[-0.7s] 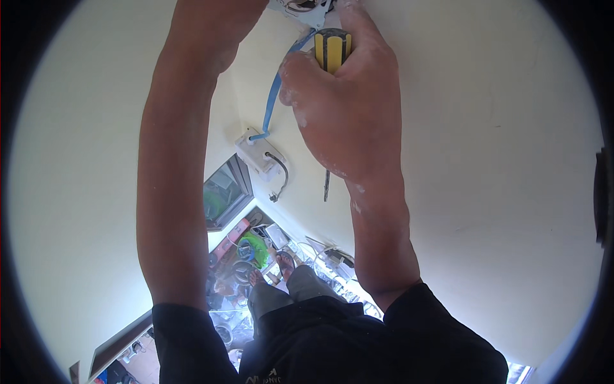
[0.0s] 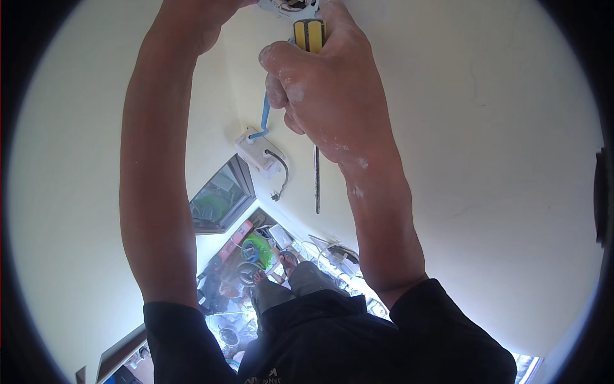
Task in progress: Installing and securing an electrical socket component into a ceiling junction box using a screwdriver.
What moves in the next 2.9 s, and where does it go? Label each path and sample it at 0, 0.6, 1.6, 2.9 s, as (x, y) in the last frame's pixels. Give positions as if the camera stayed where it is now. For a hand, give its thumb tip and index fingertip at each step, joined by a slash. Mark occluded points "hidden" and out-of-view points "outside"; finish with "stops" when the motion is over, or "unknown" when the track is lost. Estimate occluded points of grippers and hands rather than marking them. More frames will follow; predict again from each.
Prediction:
yellow and black screwdriver: (310, 44) (328, 51) hidden hidden
electrical socket with metal mounting plate: (290, 7) (294, 4) (315, 2) outside
right hand: (272, 46)/outside (288, 55)/(346, 7) outside outside

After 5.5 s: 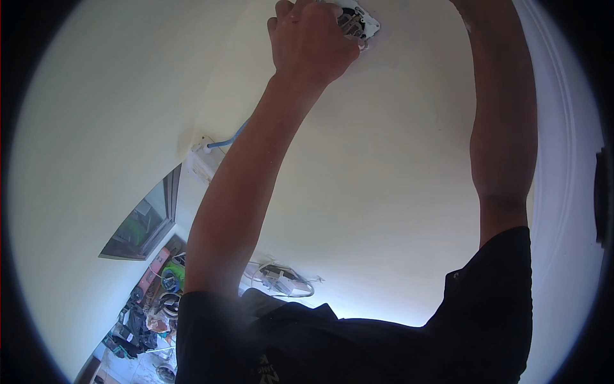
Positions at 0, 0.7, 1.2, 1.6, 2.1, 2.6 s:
yellow and black screwdriver: hidden hidden (352, 2) (337, 6) (338, 11) (340, 17)
left hand: (341, 37)/(329, 15) (353, 45)/(331, 15) (359, 45)/(332, 13) (355, 44)/(324, 15) (350, 38)/(326, 16) (350, 38)/(328, 15)

